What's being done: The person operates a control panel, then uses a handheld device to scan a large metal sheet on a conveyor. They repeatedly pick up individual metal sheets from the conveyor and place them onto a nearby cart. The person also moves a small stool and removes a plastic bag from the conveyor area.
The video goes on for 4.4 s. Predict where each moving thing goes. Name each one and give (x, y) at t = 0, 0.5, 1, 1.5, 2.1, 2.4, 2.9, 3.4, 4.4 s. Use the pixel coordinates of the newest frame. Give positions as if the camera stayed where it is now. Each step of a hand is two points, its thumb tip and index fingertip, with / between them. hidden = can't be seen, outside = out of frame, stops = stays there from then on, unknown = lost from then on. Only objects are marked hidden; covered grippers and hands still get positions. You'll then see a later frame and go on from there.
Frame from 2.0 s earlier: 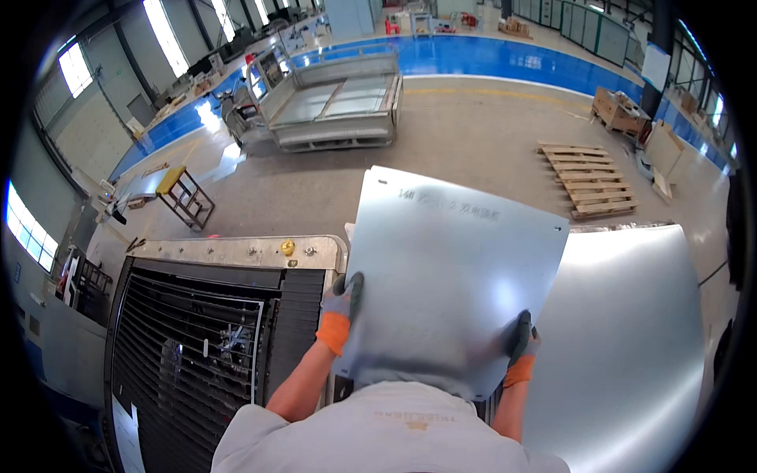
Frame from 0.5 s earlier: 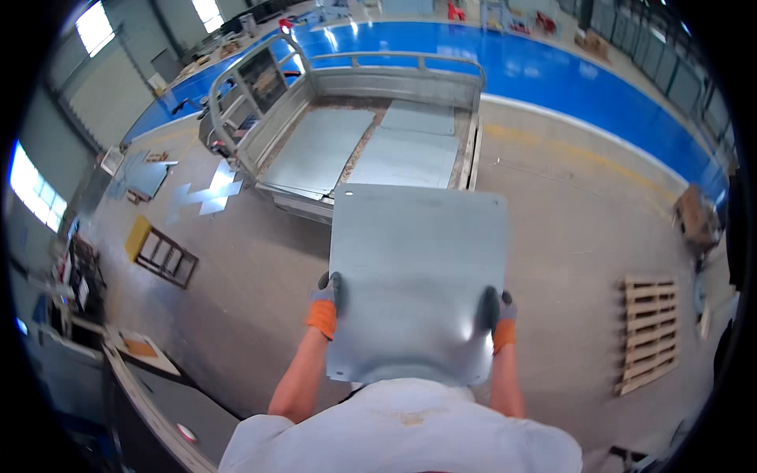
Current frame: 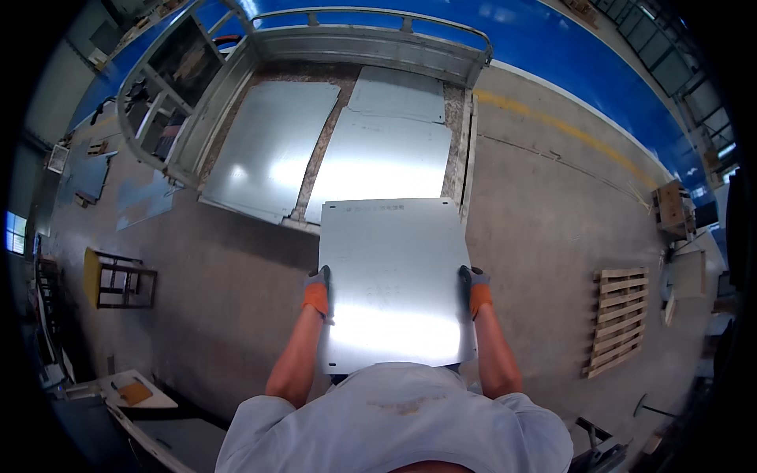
square metal sheet with printed label: (396, 284) (391, 188) (376, 181) (376, 181) (376, 181) hidden hidden hidden hidden
left hand: (324, 266)/(321, 269) (336, 168)/(323, 172) (270, 288)/(268, 295) (300, 368)/(297, 364) (208, 381)/(216, 383) (189, 364)/(196, 366) (138, 317)/(144, 319) (91, 275)/(94, 280) (94, 270)/(97, 273)
right hand: (462, 265)/(463, 266) (445, 196)/(460, 199) (415, 265)/(424, 272) (319, 186)/(321, 189) (201, 252)/(207, 251) (192, 246)/(198, 244) (117, 234)/(120, 234) (121, 199)/(123, 200) (80, 216)/(83, 214)

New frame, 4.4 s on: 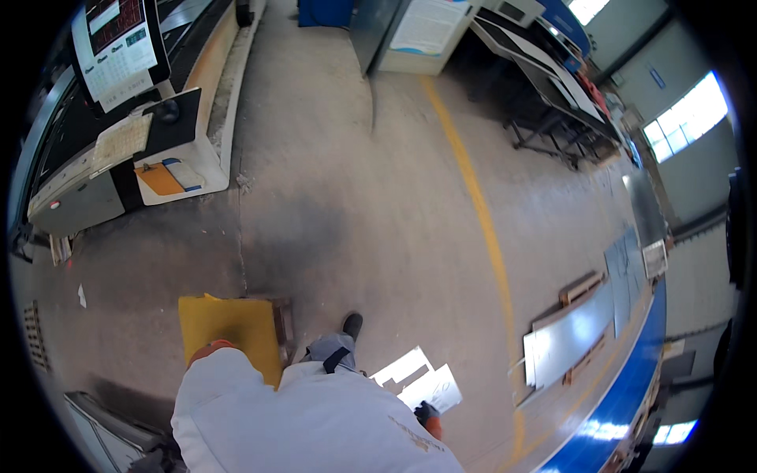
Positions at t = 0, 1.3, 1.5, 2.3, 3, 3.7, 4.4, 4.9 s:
yellow-topped stool: (234, 335) (217, 326) stops
left hand: (238, 352)/(234, 348) (317, 141)/(314, 156) (279, 89)/(271, 99) (201, 18)/(195, 22) (163, 32)/(154, 38) stops
right hand: (420, 399)/(414, 403) (390, 94)/(392, 99) (369, 72)/(370, 76) outside (170, 7)/(165, 7) (150, 24)/(147, 26) (140, 25)/(139, 27) (148, 18)/(145, 19)

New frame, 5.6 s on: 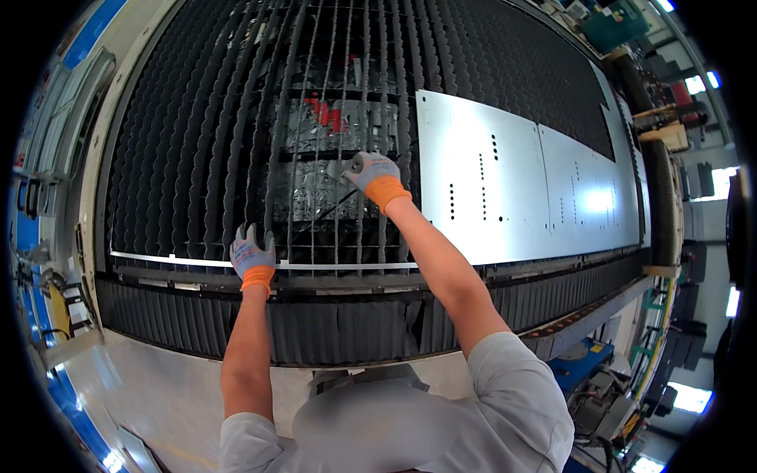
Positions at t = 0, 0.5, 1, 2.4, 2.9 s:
perforated metal panel: (485, 175) (485, 175) (481, 180) (498, 232) (506, 217)
left hand: (270, 237)/(252, 225) (267, 233)/(248, 220) (422, 198)/(403, 195) (499, 286)/(498, 284) (537, 196)/(523, 199)
right hand: (348, 174)/(362, 163) (424, 316)/(427, 305) (478, 362)/(478, 352) (565, 265)/(561, 257) (597, 307)/(592, 300)

